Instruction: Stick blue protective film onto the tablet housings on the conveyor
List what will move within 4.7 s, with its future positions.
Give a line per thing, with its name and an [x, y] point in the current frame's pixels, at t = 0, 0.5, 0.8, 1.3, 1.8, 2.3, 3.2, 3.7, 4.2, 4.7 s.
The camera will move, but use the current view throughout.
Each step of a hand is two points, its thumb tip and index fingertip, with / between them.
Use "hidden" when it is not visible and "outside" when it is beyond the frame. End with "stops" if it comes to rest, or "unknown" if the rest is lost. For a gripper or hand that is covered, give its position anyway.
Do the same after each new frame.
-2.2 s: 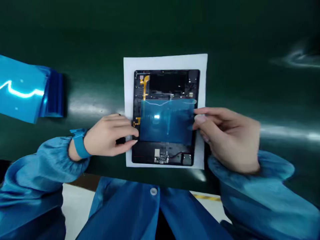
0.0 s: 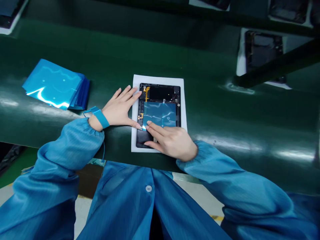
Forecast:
black tablet housing on white sheet: [158, 116] [158, 116] [158, 116] [157, 118] [155, 119] [153, 85] [119, 14] stops
black tablet housing on white sheet: [264, 56] [264, 56] [264, 56] [264, 56] [264, 56] [264, 56] [218, 42] [212, 46] [195, 70] [171, 103]
blue protective film: [159, 116] [161, 117] [162, 118] [160, 120] [159, 119] [155, 84] [120, 15] stops
right hand: [145, 143]/[146, 127] [164, 120]/[173, 102] [165, 141]/[167, 125] [180, 126]/[181, 117] [177, 127]/[178, 116] [174, 93]/[169, 102] [219, 43]/[227, 40] [224, 46]/[233, 47] unknown

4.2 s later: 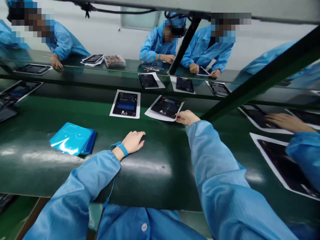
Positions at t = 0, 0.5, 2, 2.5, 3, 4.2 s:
black tablet housing on white sheet: [170, 122] [160, 144] [160, 153] stops
blue protective film: hidden hidden [137, 162] [132, 160] [126, 158] [157, 152]
pale translucent film backing: hidden hidden [137, 164] [77, 219] [89, 215] hidden
left hand: [143, 141]/[144, 135] [110, 145]/[109, 139] [143, 166]/[132, 170] unknown

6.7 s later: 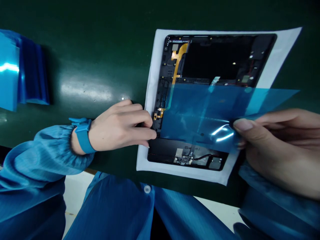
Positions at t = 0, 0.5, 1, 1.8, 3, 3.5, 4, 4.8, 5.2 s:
black tablet housing on white sheet: [206, 101] [206, 101] [206, 101] [206, 101] [206, 101] [206, 101] [206, 101] [206, 101] [185, 108]
blue protective film: [218, 117] [208, 118] [200, 117] [197, 114] [199, 119] [192, 107] [194, 114] [192, 111] [187, 105]
left hand: [151, 140]/[150, 134] [152, 142]/[150, 134] [150, 143]/[150, 133] [148, 143]/[150, 133] [168, 96]/[188, 50] [159, 117]/[168, 46] [161, 117]/[171, 45] [160, 107]/[168, 45] [204, 37]/[202, 20]
right hand: [231, 122]/[240, 120] [223, 122]/[236, 121] [223, 121]/[231, 120] [222, 121]/[231, 112] [201, 138]/[185, 123] [161, 125]/[165, 96] [162, 147]/[167, 120] [220, 152]/[223, 126] [231, 130]/[239, 111]

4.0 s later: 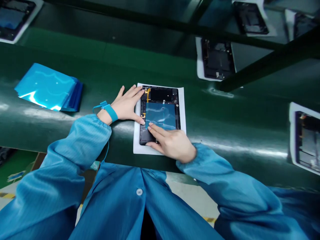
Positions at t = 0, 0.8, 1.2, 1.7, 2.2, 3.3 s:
black tablet housing on white sheet: [160, 116] [160, 116] [157, 117] [155, 110] [142, 40] [136, 23]
blue protective film: [161, 117] [160, 116] [158, 115] [155, 110] [142, 39] [137, 24]
left hand: [145, 122]/[146, 90] [144, 117]/[144, 90] [158, 88]/[156, 83] [154, 66]/[153, 69] [86, 86]/[76, 80] [38, 76]/[24, 85]
right hand: [149, 139]/[149, 124] [177, 134]/[176, 123] [181, 126]/[182, 118] [175, 121]/[173, 125] [154, 46]/[158, 47] [107, 107]/[105, 106]

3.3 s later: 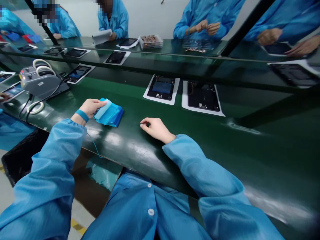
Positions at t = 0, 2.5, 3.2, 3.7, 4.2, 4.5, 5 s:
black tablet housing on white sheet: [202, 96] [202, 96] [210, 92] [230, 98] [262, 105] [238, 153] [257, 164]
blue protective film: [103, 110] outside [267, 147] [276, 140] [283, 139] [274, 153] [256, 164]
left hand: [109, 103]/[101, 106] outside [246, 118]/[243, 118] unknown

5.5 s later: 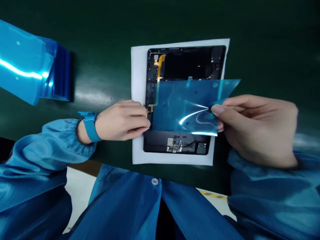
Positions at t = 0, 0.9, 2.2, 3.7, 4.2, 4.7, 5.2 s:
blue protective film: [190, 107] [192, 108] [184, 109] [178, 101] [175, 103] [175, 105] [172, 101]
left hand: [147, 127]/[147, 130] [148, 127]/[146, 130] [148, 126]/[146, 129] [166, 105]/[194, 93] [149, 126]/[146, 68] unknown
right hand: [209, 108]/[215, 105] [209, 108]/[216, 106] [207, 110]/[209, 106] [225, 94]/[213, 96] [155, 111]/[152, 88] [156, 129]/[159, 103] [176, 108]/[195, 77]

